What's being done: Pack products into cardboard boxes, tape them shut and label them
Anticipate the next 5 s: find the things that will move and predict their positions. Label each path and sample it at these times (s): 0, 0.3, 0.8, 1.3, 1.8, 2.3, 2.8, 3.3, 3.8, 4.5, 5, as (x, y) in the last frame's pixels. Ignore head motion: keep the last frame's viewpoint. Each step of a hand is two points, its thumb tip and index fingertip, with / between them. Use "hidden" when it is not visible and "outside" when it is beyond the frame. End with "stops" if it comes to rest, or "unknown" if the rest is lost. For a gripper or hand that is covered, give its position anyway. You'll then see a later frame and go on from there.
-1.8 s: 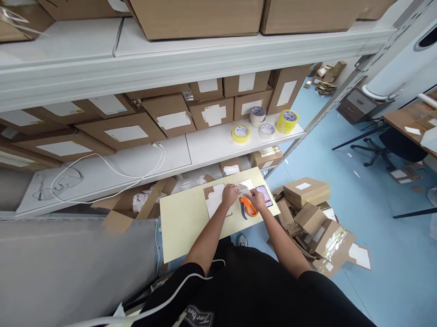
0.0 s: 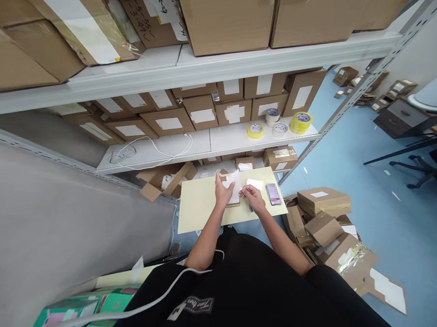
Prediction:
white adhesive label: (233, 185) (234, 194) (226, 192) (214, 182) (223, 186) (233, 190) (228, 193) (173, 186) (133, 205) (194, 187) (221, 186)
white label backing paper: hidden hidden hidden hidden hidden (244, 189) (239, 194) (207, 187) hidden hidden hidden
left hand: (232, 180)/(223, 173) (236, 187)/(239, 190) (230, 193)/(232, 187) (212, 189)/(217, 182) (226, 191)/(229, 185) (231, 190)/(233, 197) (226, 191)/(224, 199) (172, 188)/(175, 195) (129, 209)/(137, 210) (196, 198)/(196, 195) (213, 191)/(211, 192)
right hand: (242, 189)/(242, 191) (242, 193)/(241, 195) (229, 190)/(229, 191) (210, 187)/(211, 187) (224, 189)/(225, 190) (239, 193)/(240, 194) (239, 196)/(242, 199) (208, 186)/(213, 184) (158, 182)/(163, 181) (197, 192)/(200, 196) (222, 191)/(225, 195)

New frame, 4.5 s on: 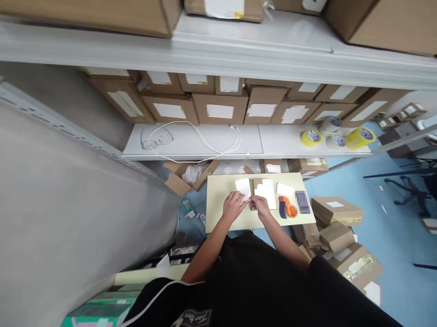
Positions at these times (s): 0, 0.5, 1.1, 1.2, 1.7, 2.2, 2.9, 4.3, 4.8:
small taped cardboard box: (264, 193) (264, 193) (264, 193) (264, 193) (264, 193) (264, 193) (264, 193) (259, 186) (318, 205)
white adhesive label: (243, 189) (265, 190) (264, 191) (264, 191) (263, 192) (263, 192) (263, 192) hidden hidden
left hand: (246, 202)/(246, 198) (255, 193)/(252, 194) (256, 192)/(254, 192) (256, 192)/(254, 191) (254, 190)/(252, 190) (254, 190)/(252, 190) (260, 188)/(259, 180) (259, 199)/(255, 187) (314, 214)/(312, 199)
right hand: (248, 196)/(250, 200) (268, 195)/(269, 200) (266, 195)/(265, 198) (266, 195)/(264, 197) (265, 193)/(267, 191) (264, 192)/(265, 190) (264, 193)/(265, 193) (266, 203)/(269, 193) (324, 226)/(328, 220)

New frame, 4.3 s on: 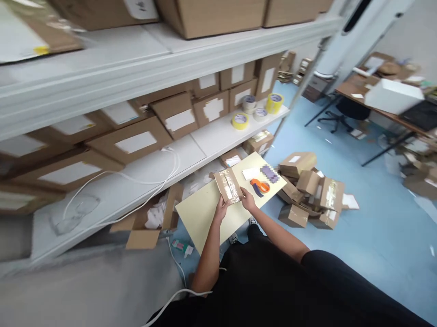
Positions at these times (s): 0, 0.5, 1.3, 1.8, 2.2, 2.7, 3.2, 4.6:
small taped cardboard box: (228, 186) (276, 173) (316, 174) (342, 190) (354, 206) (360, 229) stops
left hand: (232, 199)/(225, 189) (278, 183)/(272, 171) (338, 171)/(331, 164) (379, 184)/(371, 177) (401, 194)/(384, 184) (378, 179)/(366, 173) (328, 156)/(319, 151) (257, 195)/(255, 194)
right hand: (241, 197)/(239, 187) (290, 187)/(291, 180) (346, 179)/(345, 176) (385, 194)/(384, 192) (411, 212)/(411, 213) (403, 187)/(402, 185) (339, 155)/(336, 150) unknown

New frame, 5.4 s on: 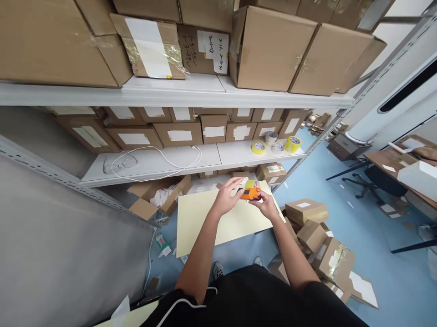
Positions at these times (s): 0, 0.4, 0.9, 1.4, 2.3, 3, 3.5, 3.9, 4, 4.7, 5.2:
orange and blue tape dispenser: (250, 192) (252, 185) (255, 165) (255, 161) (252, 150) (237, 151) (242, 152) stops
left hand: (243, 189)/(245, 181) (246, 176)/(248, 179) (250, 151)/(253, 155) (254, 144)/(255, 147) (254, 159)/(242, 147) (232, 175)/(226, 163) (204, 207)/(200, 203) (170, 270)/(157, 266) (148, 321)/(131, 316) outside outside
right hand: (249, 201)/(253, 198) (254, 193)/(255, 190) (258, 173)/(256, 170) (262, 167)/(259, 165) (257, 154)/(256, 154) (241, 154)/(240, 149) (233, 166)/(230, 158) (205, 206)/(198, 199) (188, 237)/(178, 227) outside outside

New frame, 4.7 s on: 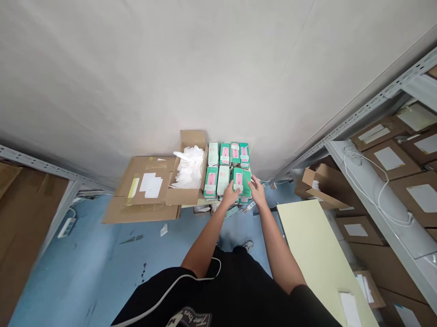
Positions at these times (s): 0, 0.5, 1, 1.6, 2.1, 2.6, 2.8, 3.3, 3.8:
green and pink product box: (238, 182) (239, 179) (251, 176) (330, 207) (332, 233) (306, 230) (305, 231) (319, 233) (325, 234)
left hand: (240, 187)/(233, 179) (240, 187)/(235, 179) (253, 185)/(249, 175) (326, 213)/(327, 200) (323, 233)/(330, 229) (301, 233)/(305, 231) (306, 231)/(309, 230) (315, 230)/(328, 229) (335, 228)/(337, 221)
right hand: (249, 181)/(250, 174) (240, 181)/(239, 176) (253, 184)/(254, 175) (329, 214)/(332, 208) (331, 239)/(335, 238) (308, 232)/(308, 233) (313, 231)/(312, 232) (316, 235)/(324, 238) (321, 234)/(328, 238)

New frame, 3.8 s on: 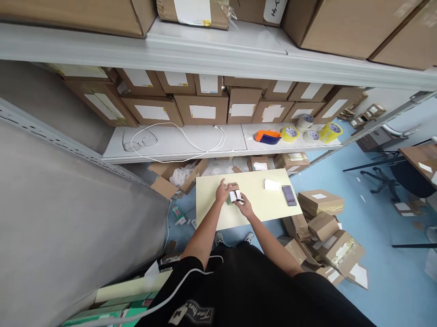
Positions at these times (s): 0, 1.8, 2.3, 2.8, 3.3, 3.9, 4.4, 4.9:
white tumbler with lid: (235, 195) (235, 194) (240, 186) (250, 184) (245, 192) (254, 184) (255, 184) (241, 185)
right hand: (234, 202)/(238, 192) (232, 200)/(236, 192) (242, 186)/(246, 177) (254, 174)/(258, 167) (254, 193)/(249, 175) (256, 207)/(257, 172) (252, 203)/(261, 169) (245, 198)/(247, 177)

